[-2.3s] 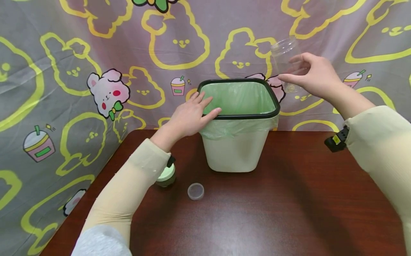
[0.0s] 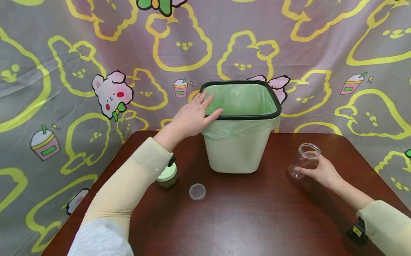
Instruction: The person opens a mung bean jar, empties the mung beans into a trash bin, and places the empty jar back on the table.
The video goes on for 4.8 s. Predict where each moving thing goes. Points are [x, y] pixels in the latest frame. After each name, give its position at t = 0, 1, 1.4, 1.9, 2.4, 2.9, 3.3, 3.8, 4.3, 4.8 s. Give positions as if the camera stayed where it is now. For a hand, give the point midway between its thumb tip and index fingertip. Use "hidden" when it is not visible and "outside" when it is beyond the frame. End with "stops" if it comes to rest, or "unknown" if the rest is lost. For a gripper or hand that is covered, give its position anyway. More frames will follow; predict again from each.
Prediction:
right hand: [300, 162] [296, 169] [298, 168] [304, 150] [303, 142] [294, 138] [284, 141] [281, 145] [278, 149] [273, 150]

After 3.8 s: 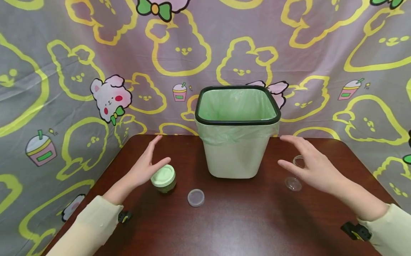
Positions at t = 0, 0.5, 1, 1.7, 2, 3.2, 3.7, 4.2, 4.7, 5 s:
clear jar of mung beans: [164, 182] [164, 182] [164, 182] [165, 181] [165, 181] [171, 161] [175, 151] [188, 148] [192, 149] [197, 152]
light green screw lid: [162, 175] [162, 175] [162, 175] [163, 174] [163, 174] [169, 151] [175, 139] [190, 136] [198, 140] [204, 143]
left hand: [165, 146] [160, 163] [162, 173] [164, 178] [165, 178] [170, 156] [176, 145] [191, 142] [196, 150] [201, 152]
right hand: [280, 151] [277, 155] [272, 156] [264, 157] [259, 158] [233, 149] [229, 136] [227, 127] [217, 130] [212, 138]

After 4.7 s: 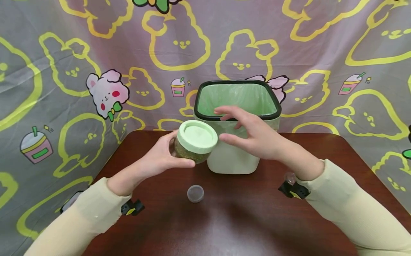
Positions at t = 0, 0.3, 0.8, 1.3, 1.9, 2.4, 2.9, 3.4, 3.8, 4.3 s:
clear jar of mung beans: [192, 146] [197, 148] [202, 153] [202, 156] stops
light green screw lid: [198, 137] [205, 139] [213, 147] [214, 149] [216, 153] stops
left hand: [195, 146] [200, 149] [206, 155] [207, 157] stops
right hand: [217, 125] [211, 134] [209, 144] [210, 149] stops

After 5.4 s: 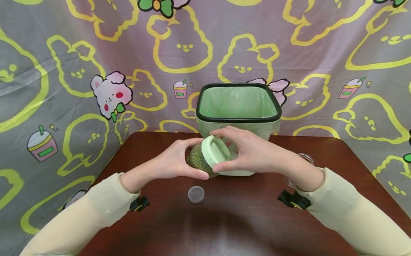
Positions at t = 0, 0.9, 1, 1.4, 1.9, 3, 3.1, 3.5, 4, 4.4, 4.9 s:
right hand: [210, 153] [212, 151] [211, 153] [212, 155] [212, 152] [212, 155] [213, 155] [211, 145] [212, 152] [214, 153] [213, 145]

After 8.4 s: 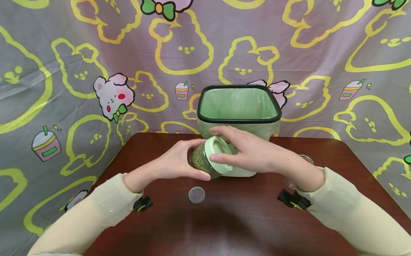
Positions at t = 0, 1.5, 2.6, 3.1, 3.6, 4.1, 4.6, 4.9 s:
light green screw lid: [220, 155] [220, 156] [220, 155] [220, 155] [220, 154] [221, 154] [223, 152] [229, 149]
right hand: [210, 146] [211, 145] [211, 145] [210, 150] [212, 153] [213, 154] [216, 154] [223, 149]

